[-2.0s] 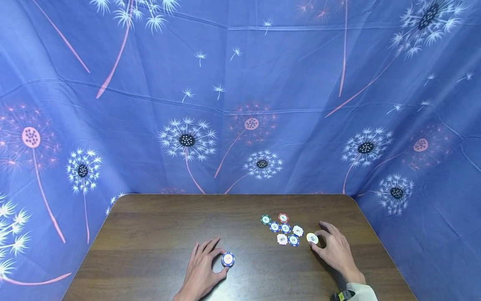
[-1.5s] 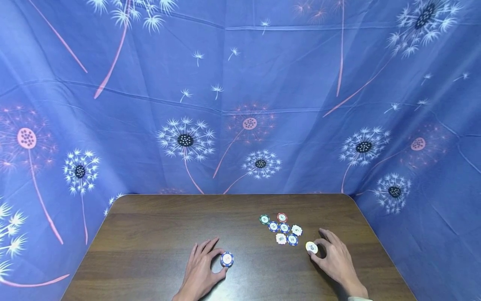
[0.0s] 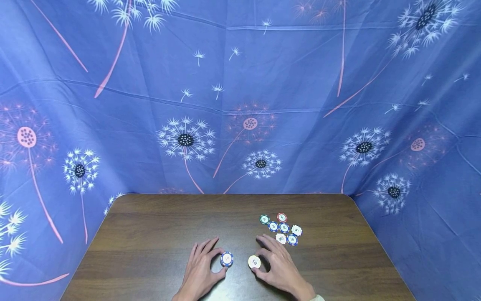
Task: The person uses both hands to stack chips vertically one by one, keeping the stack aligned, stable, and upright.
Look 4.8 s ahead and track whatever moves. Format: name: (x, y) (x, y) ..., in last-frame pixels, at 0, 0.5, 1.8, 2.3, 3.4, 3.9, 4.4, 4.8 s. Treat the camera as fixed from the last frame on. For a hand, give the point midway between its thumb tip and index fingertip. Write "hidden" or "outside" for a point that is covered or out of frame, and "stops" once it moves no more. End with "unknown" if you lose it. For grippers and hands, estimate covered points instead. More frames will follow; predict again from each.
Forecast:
pale yellow poker chip: (254, 262) (236, 259) (227, 257) stops
right hand: (260, 267) (241, 264) (231, 262) (251, 261) (300, 249) (309, 238) (306, 233) (304, 232)

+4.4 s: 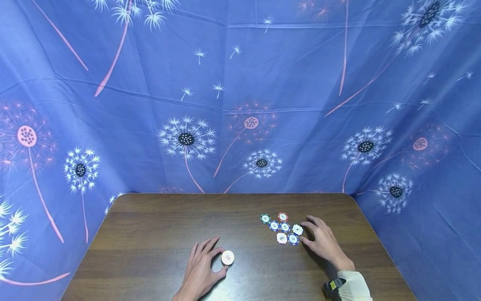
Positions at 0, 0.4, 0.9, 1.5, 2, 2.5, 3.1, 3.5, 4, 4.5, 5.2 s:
white poker chip with dark edge marks: (298, 229) (298, 229) (298, 229) (301, 232) (304, 243) (305, 256) (282, 259) (258, 262) (238, 257) (230, 255) (228, 256)
right hand: (307, 233) (305, 231) (304, 232) (306, 235) (310, 246) (310, 260) (287, 264) (263, 266) (242, 260) (234, 260) (233, 256)

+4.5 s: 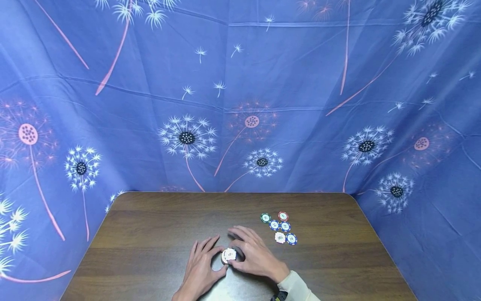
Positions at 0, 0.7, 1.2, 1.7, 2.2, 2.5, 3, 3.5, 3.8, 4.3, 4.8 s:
right hand: (234, 258) (233, 255) (262, 257) (285, 255) (297, 246) (299, 241) (300, 239) (300, 242) stops

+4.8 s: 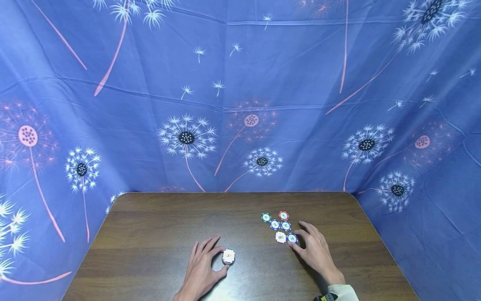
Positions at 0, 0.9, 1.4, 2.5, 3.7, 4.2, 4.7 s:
blue poker chip: (292, 238) (300, 254) (306, 261) (260, 262) (231, 253) stops
right hand: (297, 241) (306, 260) (312, 268) (266, 268) (236, 258) (232, 258) (232, 258)

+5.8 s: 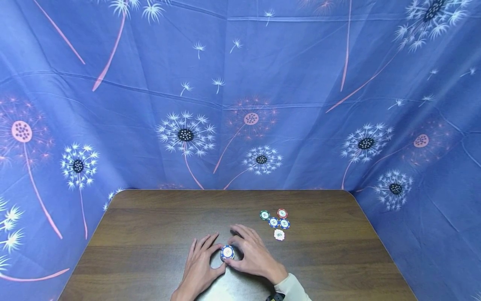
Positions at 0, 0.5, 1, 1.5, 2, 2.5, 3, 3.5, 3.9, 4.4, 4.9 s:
white poker chip with red edge marks: (280, 235) (280, 235) (280, 235) (280, 235) (280, 235) (279, 235) (281, 238) (287, 249) (288, 251) (262, 250) (238, 252)
right hand: (231, 256) (255, 254) (281, 251) (288, 242) (286, 239) (285, 238) (287, 243) (294, 253) (294, 256) (268, 255) (243, 257)

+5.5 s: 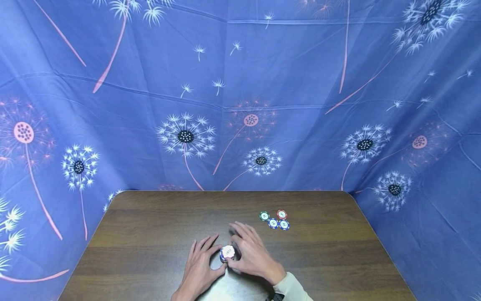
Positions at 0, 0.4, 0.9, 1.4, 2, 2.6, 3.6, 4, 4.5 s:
right hand: (234, 256) (231, 256) (242, 253) (263, 258) (290, 244) (292, 232) (291, 228) (291, 229) (292, 237)

